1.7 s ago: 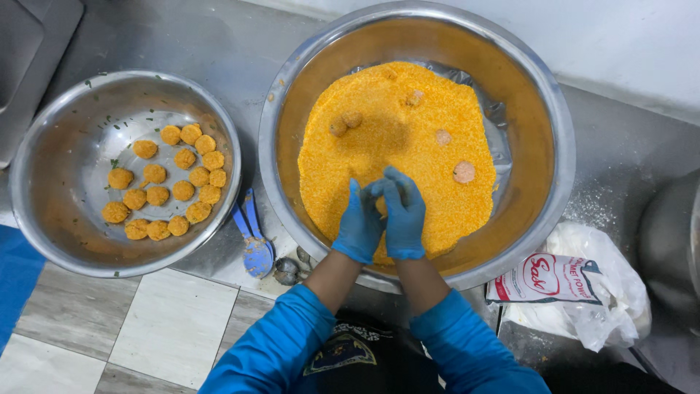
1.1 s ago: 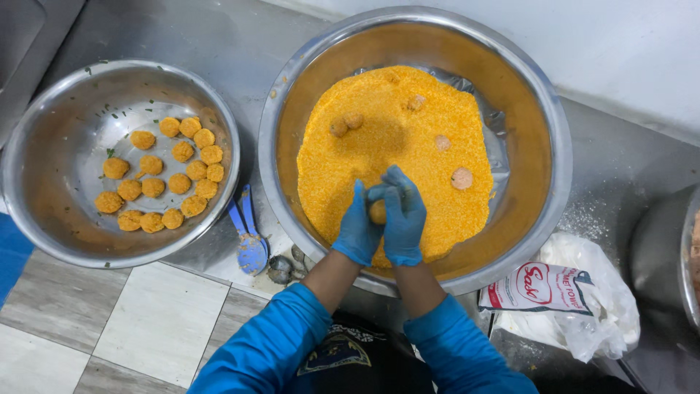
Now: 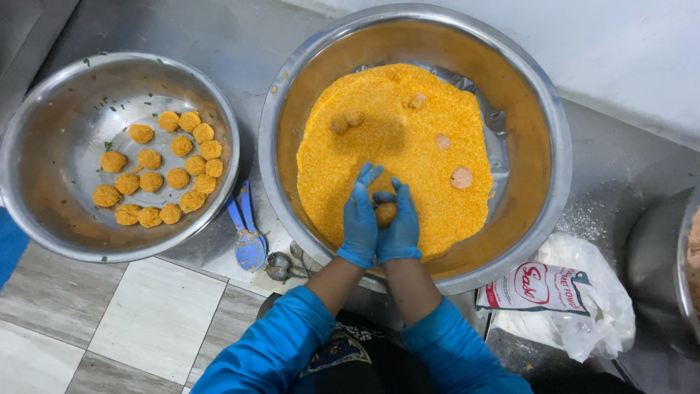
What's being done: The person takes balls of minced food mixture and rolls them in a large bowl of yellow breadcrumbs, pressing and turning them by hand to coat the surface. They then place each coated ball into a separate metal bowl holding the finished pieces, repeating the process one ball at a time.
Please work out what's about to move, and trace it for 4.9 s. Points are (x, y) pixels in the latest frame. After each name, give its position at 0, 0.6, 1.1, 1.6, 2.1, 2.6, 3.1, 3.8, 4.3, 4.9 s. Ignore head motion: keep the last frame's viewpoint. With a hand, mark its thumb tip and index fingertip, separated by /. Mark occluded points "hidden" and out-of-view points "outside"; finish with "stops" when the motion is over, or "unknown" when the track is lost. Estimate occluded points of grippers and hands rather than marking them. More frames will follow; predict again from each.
breaded minced food ball: (385, 213) (394, 208) (395, 211) (391, 212) (396, 207) (397, 209) (226, 144) (174, 145) (132, 146) (132, 146)
left hand: (356, 185)/(377, 175) (380, 191)/(387, 177) (387, 194)/(395, 186) (379, 180)/(399, 196) (389, 191)/(393, 179) (402, 182)/(415, 192) (240, 130)/(245, 128) (139, 114)/(140, 110) (381, 236)/(382, 211) (372, 236)/(373, 211)
right hand: (405, 188)/(392, 177) (416, 191)/(400, 182) (423, 199)/(401, 187) (441, 198)/(421, 186) (430, 191)/(416, 181) (430, 207)/(451, 197) (431, 247)/(443, 246) (413, 255)/(425, 255) (399, 220)/(431, 217) (436, 205)/(442, 212)

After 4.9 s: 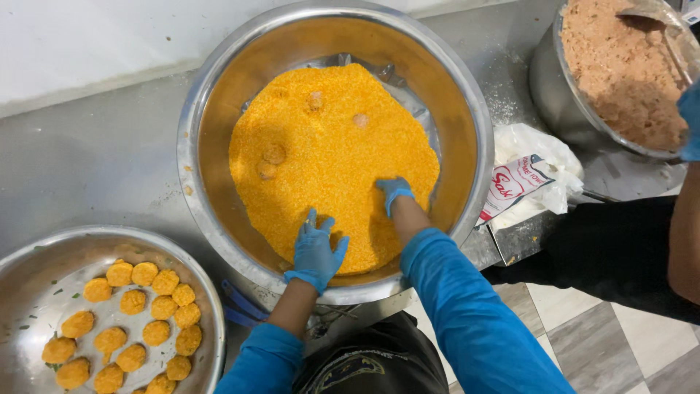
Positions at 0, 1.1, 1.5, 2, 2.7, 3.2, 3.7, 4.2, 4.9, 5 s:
breaded minced food ball: hidden hidden (358, 188) (348, 213) (336, 219) (337, 219) (335, 222) (333, 231) (337, 227) (339, 229)
left hand: (346, 240)/(331, 219) (341, 243)/(328, 228) (332, 206)/(351, 206) (333, 200)/(352, 196) (348, 205)/(349, 200) (330, 201)/(337, 192) (318, 198)/(339, 199) (301, 207)/(327, 193) (315, 205)/(338, 200) (323, 197)/(345, 201)
right hand: (374, 173)/(382, 173) (368, 166)/(374, 133) (351, 198)/(347, 181) (371, 196)/(351, 192) (373, 203)/(357, 191) (358, 204)/(356, 188) (372, 203)/(363, 188) (363, 199)/(349, 189) (344, 207)/(342, 191) (356, 204)/(352, 190)

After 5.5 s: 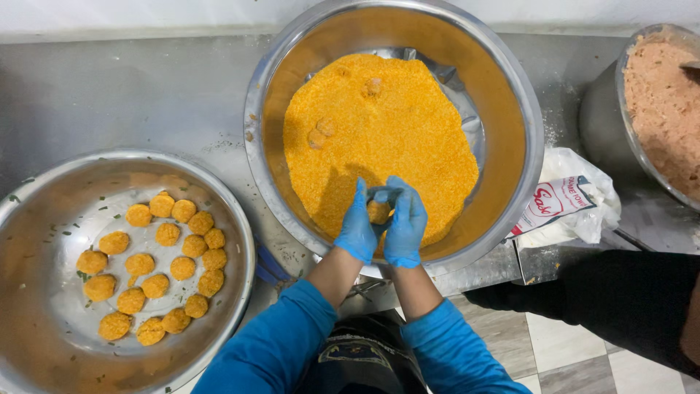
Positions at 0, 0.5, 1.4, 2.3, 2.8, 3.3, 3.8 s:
breaded minced food ball: (378, 210) (381, 209) (374, 205) (187, 211) (174, 222) (160, 233) (145, 245)
left hand: (359, 184)/(382, 190) (358, 180)/(382, 180) (369, 181)/(375, 184) (175, 193)/(180, 186) (167, 225)/(167, 220) (179, 201)/(175, 196) (377, 204)/(366, 186)
right hand: (406, 193)/(395, 184) (401, 186)/(390, 181) (442, 193)/(433, 180) (427, 198)/(418, 196) (411, 218)/(406, 213) (395, 223)/(395, 213) (383, 181)/(411, 166)

